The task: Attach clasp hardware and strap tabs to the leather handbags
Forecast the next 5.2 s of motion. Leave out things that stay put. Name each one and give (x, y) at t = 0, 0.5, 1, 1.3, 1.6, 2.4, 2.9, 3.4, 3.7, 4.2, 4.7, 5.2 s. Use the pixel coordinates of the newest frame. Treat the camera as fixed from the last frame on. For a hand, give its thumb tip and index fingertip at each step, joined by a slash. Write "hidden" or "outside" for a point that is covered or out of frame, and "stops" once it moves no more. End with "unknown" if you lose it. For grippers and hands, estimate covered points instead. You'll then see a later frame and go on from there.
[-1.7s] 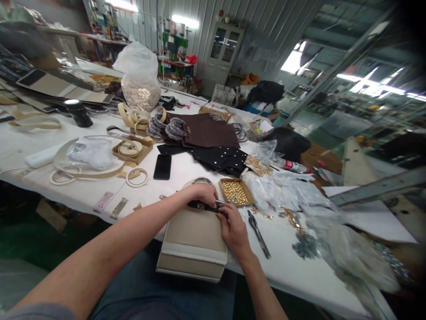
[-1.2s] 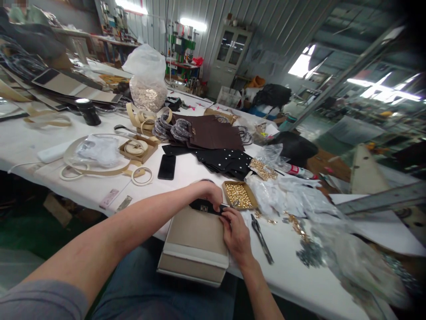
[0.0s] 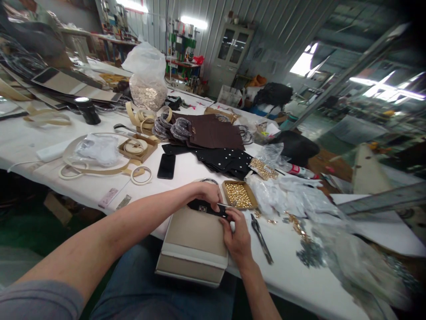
long flat black metal tool: (262, 238) (262, 238) (262, 238) (262, 238) (262, 238) (262, 238) (262, 238) (263, 237) (280, 236) (255, 214) (240, 210) (235, 210)
right hand: (225, 220)/(226, 213) (225, 220)/(224, 211) (224, 219)/(220, 209) (224, 220)/(221, 213) (224, 221)/(220, 215) (225, 223)/(222, 212) (227, 220)/(223, 213) (255, 226)/(256, 218) (277, 225)/(280, 221) (261, 198)/(257, 195) (244, 195)/(239, 213) (237, 196)/(233, 213)

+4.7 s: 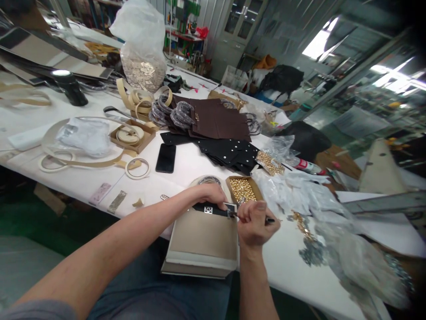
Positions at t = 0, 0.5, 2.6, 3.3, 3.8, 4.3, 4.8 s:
long flat black metal tool: (254, 218) (247, 217) (250, 203) (242, 220) (240, 205) (239, 194) (237, 210)
right hand: (260, 201)/(251, 219) (250, 200)/(243, 218) (253, 179)/(252, 200) (248, 206)/(240, 224) unknown

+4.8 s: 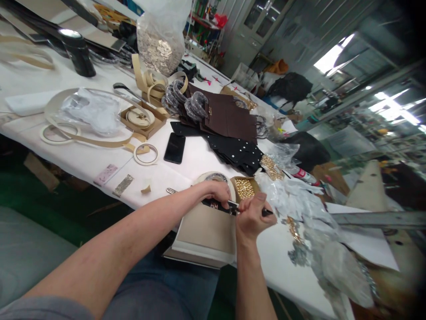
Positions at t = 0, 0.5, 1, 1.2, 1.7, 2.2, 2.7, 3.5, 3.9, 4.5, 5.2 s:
beige handbag with black trim: (206, 231) (208, 232) (205, 231) (205, 230) (209, 234) (213, 237) (213, 233) (215, 235) (213, 233) (207, 233) (206, 232)
long flat black metal tool: (252, 210) (263, 221) (252, 218) (253, 216) (291, 252) (268, 246) stops
left hand: (227, 212)/(227, 208) (226, 211)/(231, 210) (227, 210)/(230, 209) (228, 211)/(231, 209) (232, 214)/(235, 210) (235, 213)/(244, 205) (239, 199)/(245, 196) (203, 201)/(206, 193) (203, 201)/(202, 195) (199, 198)/(197, 195) (183, 204)/(185, 190)
right hand: (262, 192)/(249, 210) (282, 208)/(264, 226) (263, 202)/(250, 219) (262, 201)/(248, 217) (287, 217)/(290, 235) (253, 221)/(258, 211) (240, 218)/(242, 212) (247, 227)/(251, 223) (243, 226)/(246, 214) (240, 221)/(238, 209) (238, 215)/(242, 205)

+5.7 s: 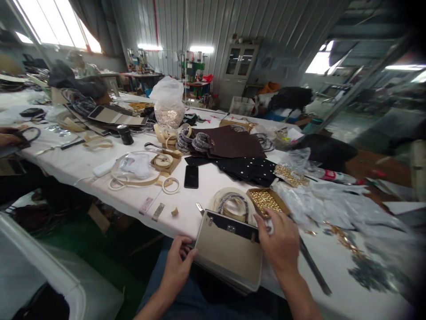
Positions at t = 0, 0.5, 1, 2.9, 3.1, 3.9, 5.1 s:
beige handbag with black trim: (228, 251) (229, 256) (234, 250) hidden (227, 231) (230, 235) (230, 235)
small piece of tan-backed tape: (175, 212) (175, 212) (175, 212) (175, 212) (173, 212) (185, 220) (212, 236)
left hand: (195, 249)/(193, 245) (203, 265)/(201, 266) (209, 249)/(210, 257) (161, 219)/(158, 211) (172, 216)/(173, 209) (178, 237)/(189, 228) (200, 238)/(215, 227)
right hand: (255, 218)/(257, 209) (245, 217)/(243, 211) (244, 195)/(246, 196) unknown

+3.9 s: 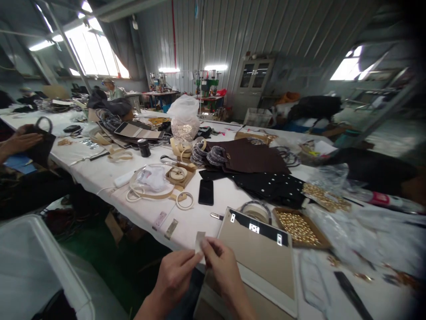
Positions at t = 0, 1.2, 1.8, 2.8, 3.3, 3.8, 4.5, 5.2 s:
small piece of tan-backed tape: (200, 242) (232, 267) (228, 266) (228, 267) (226, 273) (223, 281) (223, 290) (223, 283)
left hand: (193, 262)/(206, 253) (218, 268)/(237, 258) (214, 267)/(230, 254) (224, 271)/(234, 268) (221, 276)/(230, 287) unknown
right hand: (203, 240)/(199, 247) (251, 285)/(237, 276) (247, 268)/(242, 257) (233, 275)/(235, 261) (235, 284)/(228, 266) (236, 293)/(224, 270) (235, 304)/(225, 275) (232, 291)/(232, 274)

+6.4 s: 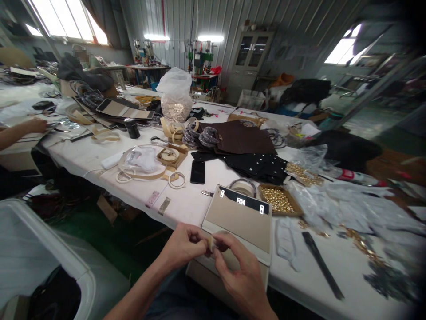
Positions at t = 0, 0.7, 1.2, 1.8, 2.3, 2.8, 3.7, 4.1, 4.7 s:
small piece of tan-backed tape: (211, 243) (205, 239) (213, 234) (218, 237) (219, 236) (227, 232) (237, 199) stops
left hand: (208, 246)/(212, 250) (195, 229)/(198, 238) (219, 251)/(210, 215) (214, 246)/(222, 221) (219, 242)/(226, 232) (223, 230)/(219, 238) (232, 198)/(229, 204) (231, 198)/(229, 205) (230, 197)/(228, 199)
right hand: (218, 250)/(214, 238) (220, 258)/(212, 240) (221, 239)/(216, 237) (227, 236)/(221, 232) (229, 233)/(224, 231) (236, 226)/(232, 221) (247, 201)/(248, 191) (246, 201)/(247, 192) (249, 200)/(251, 193)

